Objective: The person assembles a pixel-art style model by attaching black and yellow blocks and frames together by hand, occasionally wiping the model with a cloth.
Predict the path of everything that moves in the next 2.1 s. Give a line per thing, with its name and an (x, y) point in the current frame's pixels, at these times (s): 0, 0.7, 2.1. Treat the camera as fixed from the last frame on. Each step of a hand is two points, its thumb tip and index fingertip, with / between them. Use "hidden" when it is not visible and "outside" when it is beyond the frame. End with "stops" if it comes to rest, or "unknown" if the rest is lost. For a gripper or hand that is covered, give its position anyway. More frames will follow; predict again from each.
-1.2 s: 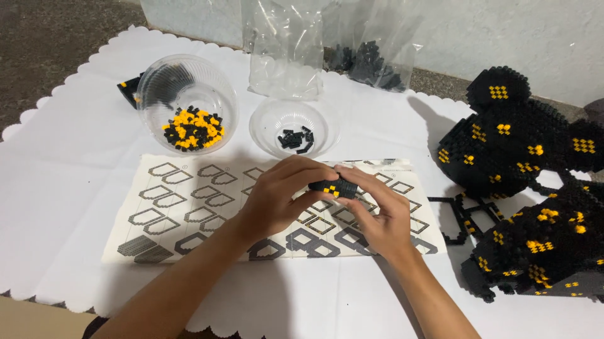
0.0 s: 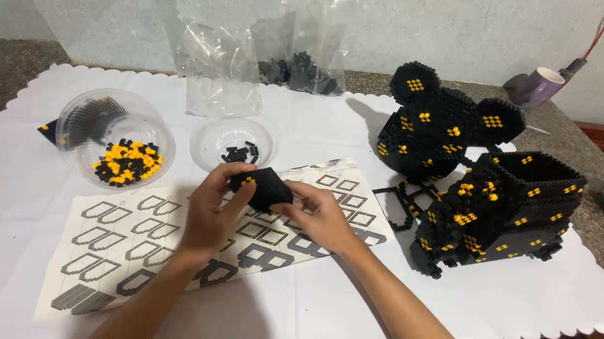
small black block assembly with yellow accents: (261, 188) (276, 188) (278, 190)
left hand: (250, 185)/(253, 169) (257, 199)/(263, 182) (256, 194)/(262, 174)
right hand: (280, 212)/(275, 186) (291, 198)/(282, 174) (291, 198)/(284, 181)

